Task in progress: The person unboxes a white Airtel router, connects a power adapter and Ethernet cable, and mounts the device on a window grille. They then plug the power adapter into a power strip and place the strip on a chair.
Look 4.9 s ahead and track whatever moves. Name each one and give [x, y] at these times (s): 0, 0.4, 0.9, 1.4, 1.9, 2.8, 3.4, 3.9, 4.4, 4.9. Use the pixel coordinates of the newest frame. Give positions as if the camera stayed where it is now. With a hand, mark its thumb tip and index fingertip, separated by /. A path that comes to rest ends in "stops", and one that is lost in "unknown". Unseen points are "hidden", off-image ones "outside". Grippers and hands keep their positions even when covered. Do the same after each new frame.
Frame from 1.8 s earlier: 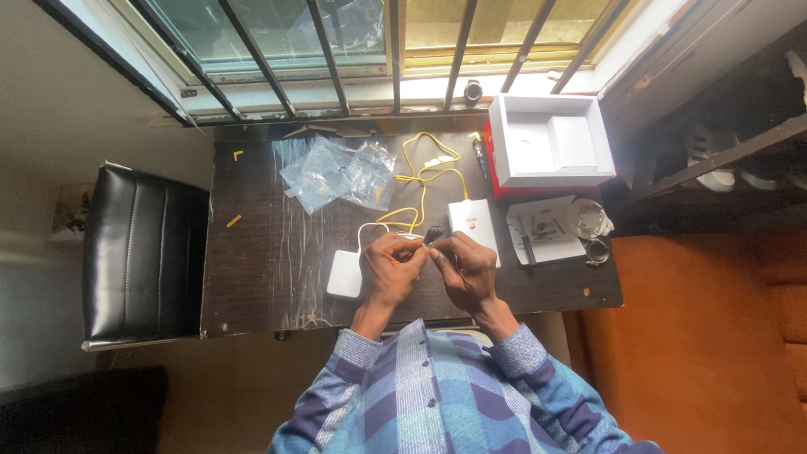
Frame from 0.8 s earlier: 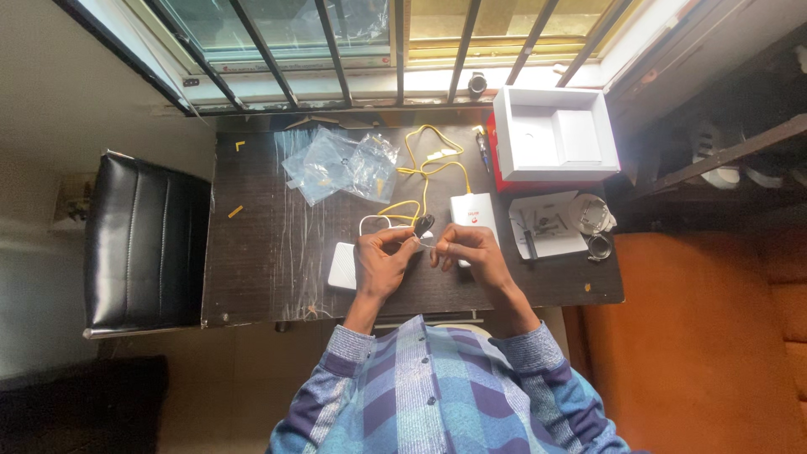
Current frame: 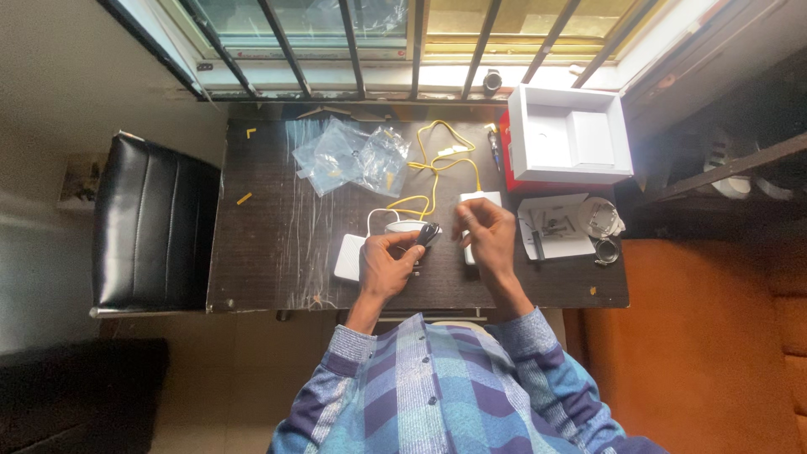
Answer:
black power adapter with cord: [421, 246] [414, 254] [416, 255] [419, 259] [414, 263] [399, 263] [348, 289] [266, 279] [263, 283] [265, 262]
small twist tie: [459, 223] [451, 251] hidden hidden hidden hidden hidden hidden hidden hidden
left hand: [420, 248]/[419, 235] [414, 254]/[417, 242] [417, 253]/[419, 242] [417, 252]/[417, 247] [419, 254]/[415, 255] [377, 249]/[378, 254] [345, 287]/[341, 281] [278, 282]/[274, 269] [250, 282]/[249, 264] [243, 263]/[253, 264]
right hand: [460, 209]/[455, 212] [454, 248]/[452, 241] [443, 251]/[437, 244] [436, 240]/[424, 246] [428, 245]/[425, 222] [441, 229]/[437, 231] [411, 236]/[403, 232] [268, 291]/[279, 271] [278, 258]/[283, 260] [295, 239]/[297, 241]

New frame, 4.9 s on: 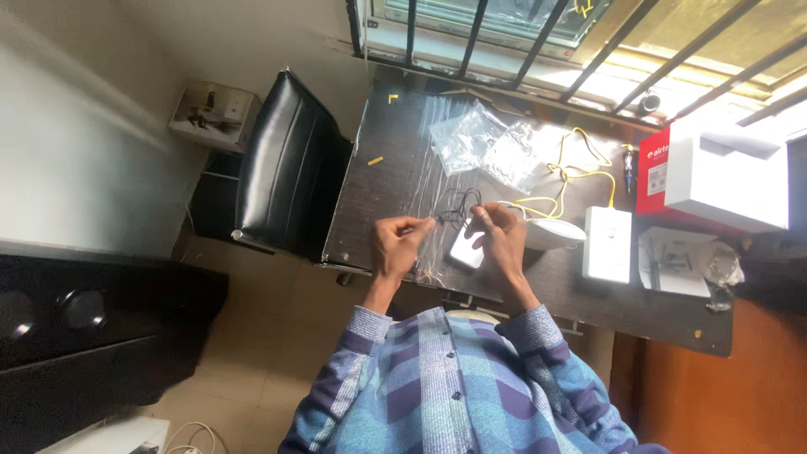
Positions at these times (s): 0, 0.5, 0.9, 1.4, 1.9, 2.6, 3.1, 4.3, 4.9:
black power adapter with cord: [441, 224] [443, 200] [427, 217] [449, 203] [451, 209] [464, 203] [455, 211] [419, 223] [432, 210]
left hand: [429, 220]/[430, 223] [390, 188]/[405, 191] [396, 193]/[408, 201] [439, 199]/[432, 204] [430, 204]/[445, 211] [472, 201]/[465, 204] [459, 215]/[456, 204] [389, 192]/[392, 192] [430, 222]/[430, 220]
right hand: [476, 210]/[472, 212] [522, 182]/[512, 193] [511, 185]/[496, 196] [497, 195]/[481, 193] [493, 204]/[482, 205] [485, 216]/[483, 206] [471, 243]/[467, 234] [489, 226]/[489, 196] [495, 187]/[484, 191]

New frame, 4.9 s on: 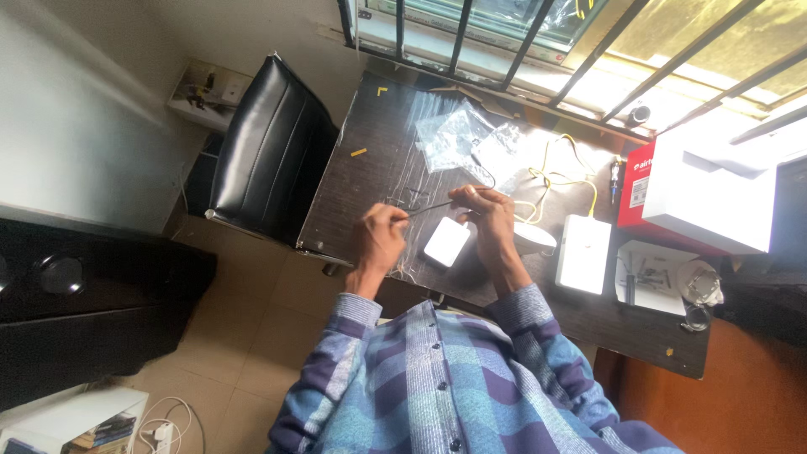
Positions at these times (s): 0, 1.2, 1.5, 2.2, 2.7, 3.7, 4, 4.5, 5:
white oval Airtel router: [531, 238] [531, 238] [531, 238] [562, 238] [573, 226] stops
left hand: [404, 219]/[404, 218] [429, 243]/[431, 233] [462, 251]/[465, 243] [500, 254]/[484, 234] [513, 249]/[502, 235] stops
right hand: [469, 192]/[458, 194] [489, 269]/[486, 261] [530, 277]/[575, 255] [555, 240]/[551, 231] [576, 223]/[570, 216] stops

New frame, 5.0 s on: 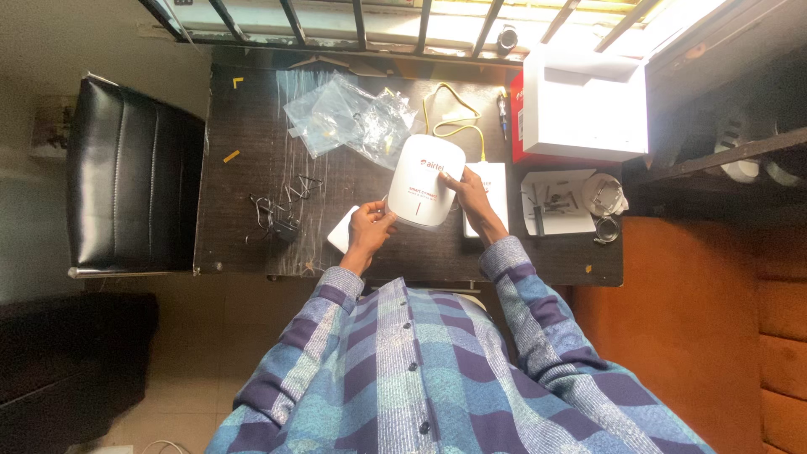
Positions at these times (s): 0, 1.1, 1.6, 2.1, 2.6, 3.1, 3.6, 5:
white oval Airtel router: [425, 182] [425, 181] [425, 181] [426, 180] [426, 178] [427, 179] [424, 188] [413, 193]
left hand: [393, 215]/[383, 205] [393, 214]/[383, 205] [393, 214]/[384, 205] [393, 214]/[383, 204] [395, 214]/[385, 204] [395, 213]/[386, 205] [394, 224]/[382, 211] [407, 245]/[404, 227]
right hand: [443, 176]/[440, 169] [444, 176]/[442, 172] [444, 176]/[442, 172] [444, 178]/[446, 172] [443, 179]/[445, 162] [444, 179]/[441, 171] [437, 196]/[438, 185] [444, 218]/[452, 200]

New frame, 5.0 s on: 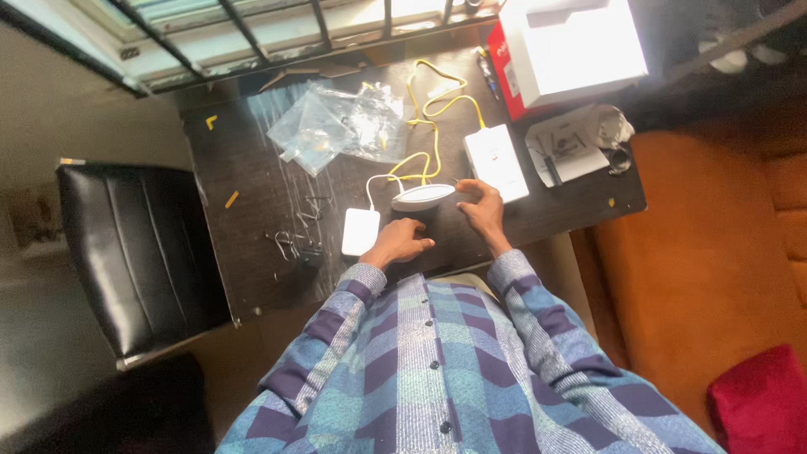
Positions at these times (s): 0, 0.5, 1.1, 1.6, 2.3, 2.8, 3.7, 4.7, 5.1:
white rectangular Airtel unit with finned back: [496, 165] [483, 161] [516, 157] [565, 160] outside outside outside outside outside
yellow Ethernet cable: [430, 121] [430, 121] [430, 121] [449, 127] [472, 99] [466, 47] outside outside outside
left hand: [431, 243]/[421, 226] [458, 242]/[453, 221] [532, 221]/[513, 204] [544, 192]/[528, 143] [572, 6]/outside outside outside outside outside
right hand: [458, 205]/[460, 184] [469, 202]/[507, 169] [525, 177]/[514, 169] [580, 151]/[545, 171] outside outside outside outside outside

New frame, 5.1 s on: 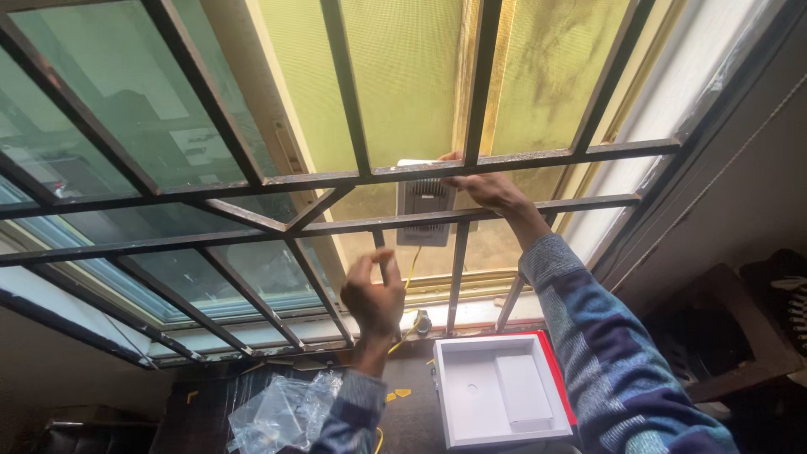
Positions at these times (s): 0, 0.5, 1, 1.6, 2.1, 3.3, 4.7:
white rectangular Airtel unit with finned back: [425, 203] [437, 213] [434, 220] [436, 222] [439, 225] [450, 225] [446, 227]
yellow Ethernet cable: [397, 343] [402, 357] [391, 363] [395, 365] [396, 367] [397, 370] [389, 374]
left hand: [389, 264]/[387, 257] [421, 196]/[409, 181] [418, 191]/[412, 200] [418, 198]/[413, 199] [423, 199]/[416, 198] [433, 207]/[423, 191] [429, 210]/[422, 194]
right hand: [441, 180]/[441, 173] [458, 181]/[450, 171] [446, 192]/[446, 189] [440, 199]/[450, 190] [444, 197]/[455, 193] [456, 173]/[458, 181] [460, 170]/[459, 176]

